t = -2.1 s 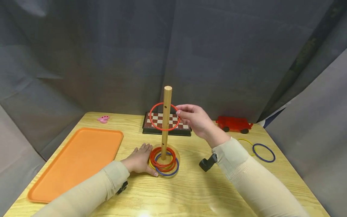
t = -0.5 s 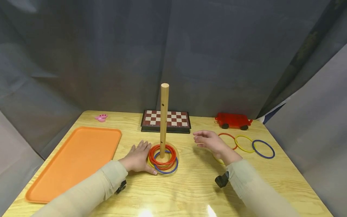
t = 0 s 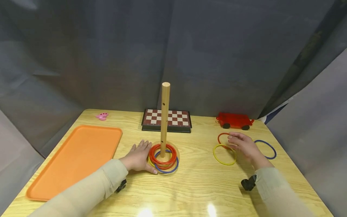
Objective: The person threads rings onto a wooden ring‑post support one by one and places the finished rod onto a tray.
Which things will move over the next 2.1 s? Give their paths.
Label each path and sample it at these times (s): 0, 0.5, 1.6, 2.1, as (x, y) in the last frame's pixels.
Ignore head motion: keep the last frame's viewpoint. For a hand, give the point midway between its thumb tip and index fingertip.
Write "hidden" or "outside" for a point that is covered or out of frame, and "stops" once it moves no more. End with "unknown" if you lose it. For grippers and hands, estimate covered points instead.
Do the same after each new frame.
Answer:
yellow plastic ring: (224, 155) (224, 155) (223, 140) (206, 110)
right hand: (231, 134) (237, 143) (235, 134) (219, 105)

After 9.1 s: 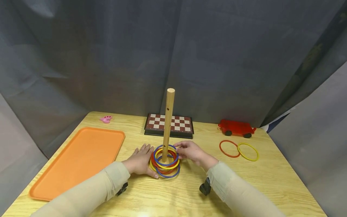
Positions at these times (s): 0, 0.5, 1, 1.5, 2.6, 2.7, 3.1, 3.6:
yellow plastic ring: (248, 152) (248, 152) (248, 152) (248, 152) (247, 154) (246, 151) (230, 126) hidden
right hand: (180, 147) (195, 136) (233, 122) (259, 131) (261, 152) (260, 149) (242, 125) unknown

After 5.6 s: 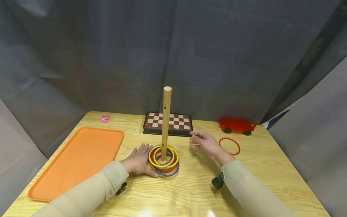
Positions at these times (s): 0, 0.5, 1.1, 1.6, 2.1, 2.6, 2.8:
red plastic ring: (229, 146) (229, 146) (229, 146) (226, 137) (214, 116) (200, 95) (190, 88)
right hand: (196, 135) (233, 128) (243, 144) (239, 136) (228, 114) (215, 93) (209, 88)

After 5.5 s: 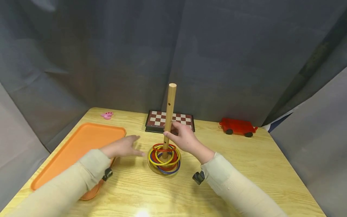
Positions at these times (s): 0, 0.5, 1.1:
orange plastic tray: (83, 157) (90, 159) (96, 160)
right hand: (170, 131) (170, 130) (176, 123)

